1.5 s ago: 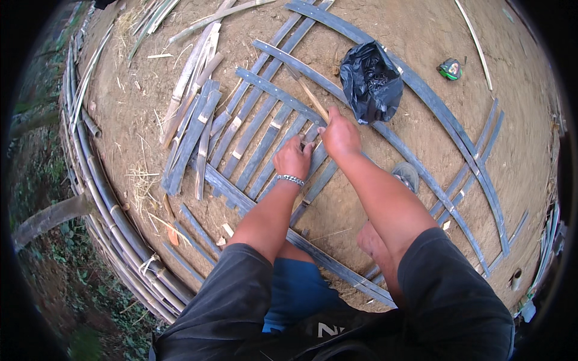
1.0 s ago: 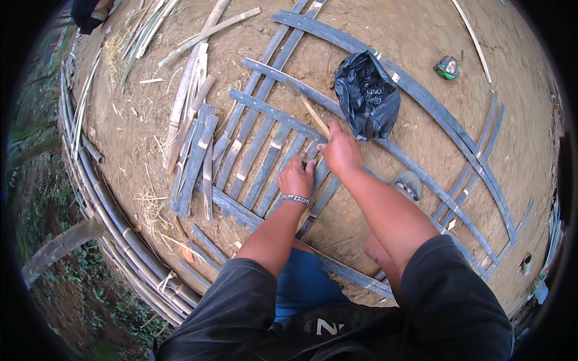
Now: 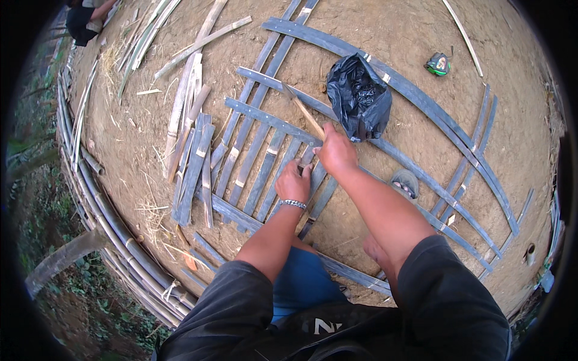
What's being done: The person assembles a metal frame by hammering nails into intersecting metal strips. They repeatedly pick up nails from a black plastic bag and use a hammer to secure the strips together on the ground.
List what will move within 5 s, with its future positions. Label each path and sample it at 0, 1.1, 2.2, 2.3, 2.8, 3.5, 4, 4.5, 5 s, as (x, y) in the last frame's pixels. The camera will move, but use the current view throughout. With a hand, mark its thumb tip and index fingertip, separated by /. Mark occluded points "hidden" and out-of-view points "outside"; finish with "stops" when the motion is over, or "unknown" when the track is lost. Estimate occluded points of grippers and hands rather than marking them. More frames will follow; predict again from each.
hatchet with wooden handle: (307, 115) (298, 161) (347, 134) (351, 135) (346, 144) (339, 168) (344, 154) (349, 146) (348, 139)
small metal nail: hidden hidden (317, 176) (315, 160) (314, 149) (319, 144) stops
left hand: (309, 166)/(297, 161) (296, 187)/(288, 170) (319, 178)/(315, 175) (316, 163)/(313, 161) (313, 149)/(312, 147) stops
right hand: (317, 150)/(326, 131) (298, 193)/(308, 183) (333, 176)/(347, 166) (335, 174)/(351, 166) (327, 180)/(343, 176) (329, 196)/(341, 190) (338, 185)/(347, 176) (361, 173)/(362, 149) (367, 167)/(362, 145)

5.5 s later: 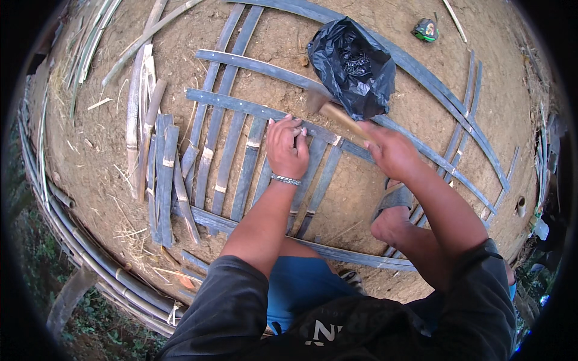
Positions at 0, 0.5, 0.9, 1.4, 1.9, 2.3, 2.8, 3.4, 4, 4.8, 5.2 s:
hatchet with wooden handle: (340, 116) (342, 116) (337, 119) (337, 149) (337, 129) (337, 129) (334, 131) (344, 144) (342, 150) (336, 151) (341, 150)
right hand: (366, 147)/(354, 124) (369, 146)/(358, 123) (359, 151)/(354, 123) (343, 184)/(350, 157) (361, 153)/(351, 127) (359, 154)/(350, 128) (355, 158)/(349, 131) (348, 177)/(353, 152) stops

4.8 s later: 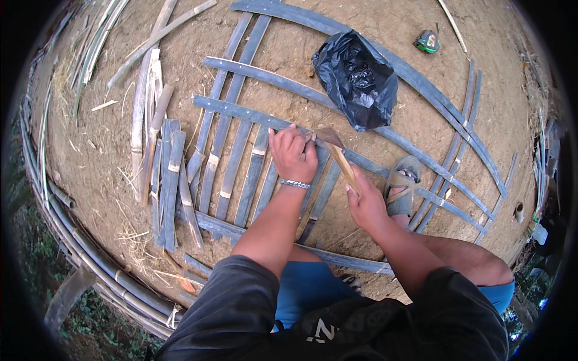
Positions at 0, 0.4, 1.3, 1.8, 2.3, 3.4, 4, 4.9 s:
hatchet with wooden handle: (340, 160) (346, 159) (349, 135) (344, 106) (348, 111) (349, 159) (353, 166) (359, 172)
left hand: (311, 139)/(309, 138) (312, 139)/(309, 137) (312, 138)/(308, 137) (272, 115)/(264, 101) (278, 87)/(255, 71) (279, 83)/(259, 66) unknown
right hand: (350, 187)/(352, 162) (350, 189)/(354, 163) (348, 169)/(360, 140) (336, 149)/(358, 120) (344, 149)/(360, 123) (348, 185)/(355, 164) (345, 188)/(348, 167) (348, 186)/(352, 168)

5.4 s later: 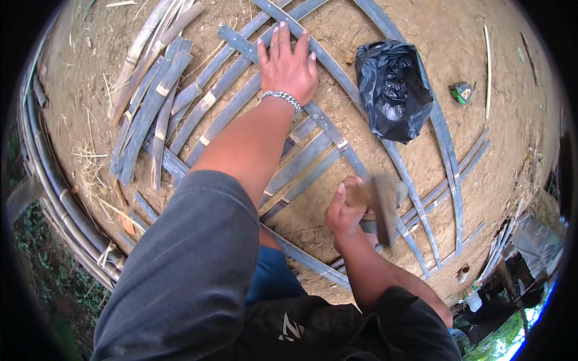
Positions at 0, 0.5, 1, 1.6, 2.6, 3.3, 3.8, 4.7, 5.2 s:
hatchet with wooden handle: (368, 197) (333, 153) (428, 122) (447, 214) (364, 149) (355, 148) (362, 151) (365, 144) (361, 145)
left hand: (309, 57)/(302, 33) (308, 59)/(302, 35) (301, 57)/(287, 33) (306, 158)/(302, 141) (293, 167)/(288, 146) (288, 167)/(282, 149) (294, 163)/(289, 148) stops
right hand: (332, 184)/(339, 170) (329, 184)/(338, 169) (409, 170)/(416, 155) (425, 233)/(427, 226) (371, 190)/(373, 167) (362, 178)/(364, 153) (368, 185)/(369, 161) (366, 174)/(367, 150) (368, 173)/(370, 149)

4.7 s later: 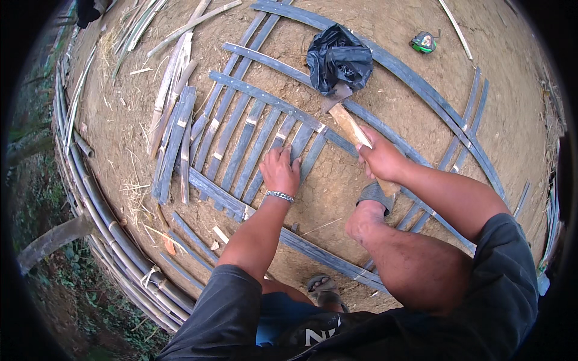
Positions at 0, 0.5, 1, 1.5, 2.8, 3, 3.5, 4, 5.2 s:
hatchet with wooden handle: (349, 125) (344, 126) (340, 131) (344, 124) (342, 118) (340, 126) (341, 130) (340, 131) (336, 126)

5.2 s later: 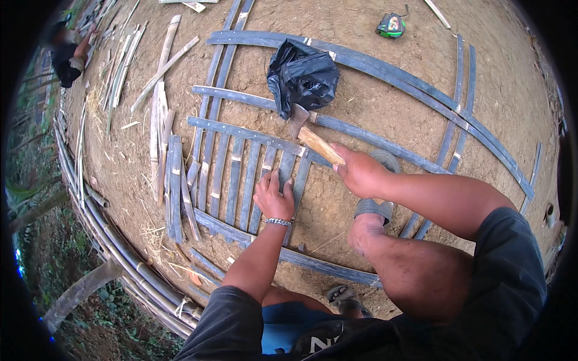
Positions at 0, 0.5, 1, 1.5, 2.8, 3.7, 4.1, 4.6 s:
hatchet with wooden handle: (318, 144) (318, 133) (318, 140) (325, 131) (335, 161) (428, 163) (401, 148) (347, 144)
left hand: (288, 183)/(277, 170) (288, 182)/(277, 169) (289, 182)/(279, 171) (289, 182)/(278, 170) (279, 165)/(269, 154) (302, 72)/(300, 56) (236, 110)/(229, 106) (312, 238)/(312, 232)
right hand: (336, 167)/(334, 144) (339, 158)/(332, 135) (341, 162)/(332, 137) (341, 165)/(340, 141) (355, 189)/(351, 161) (435, 203)/(438, 171) (414, 190)/(412, 154) (368, 184)/(363, 147)

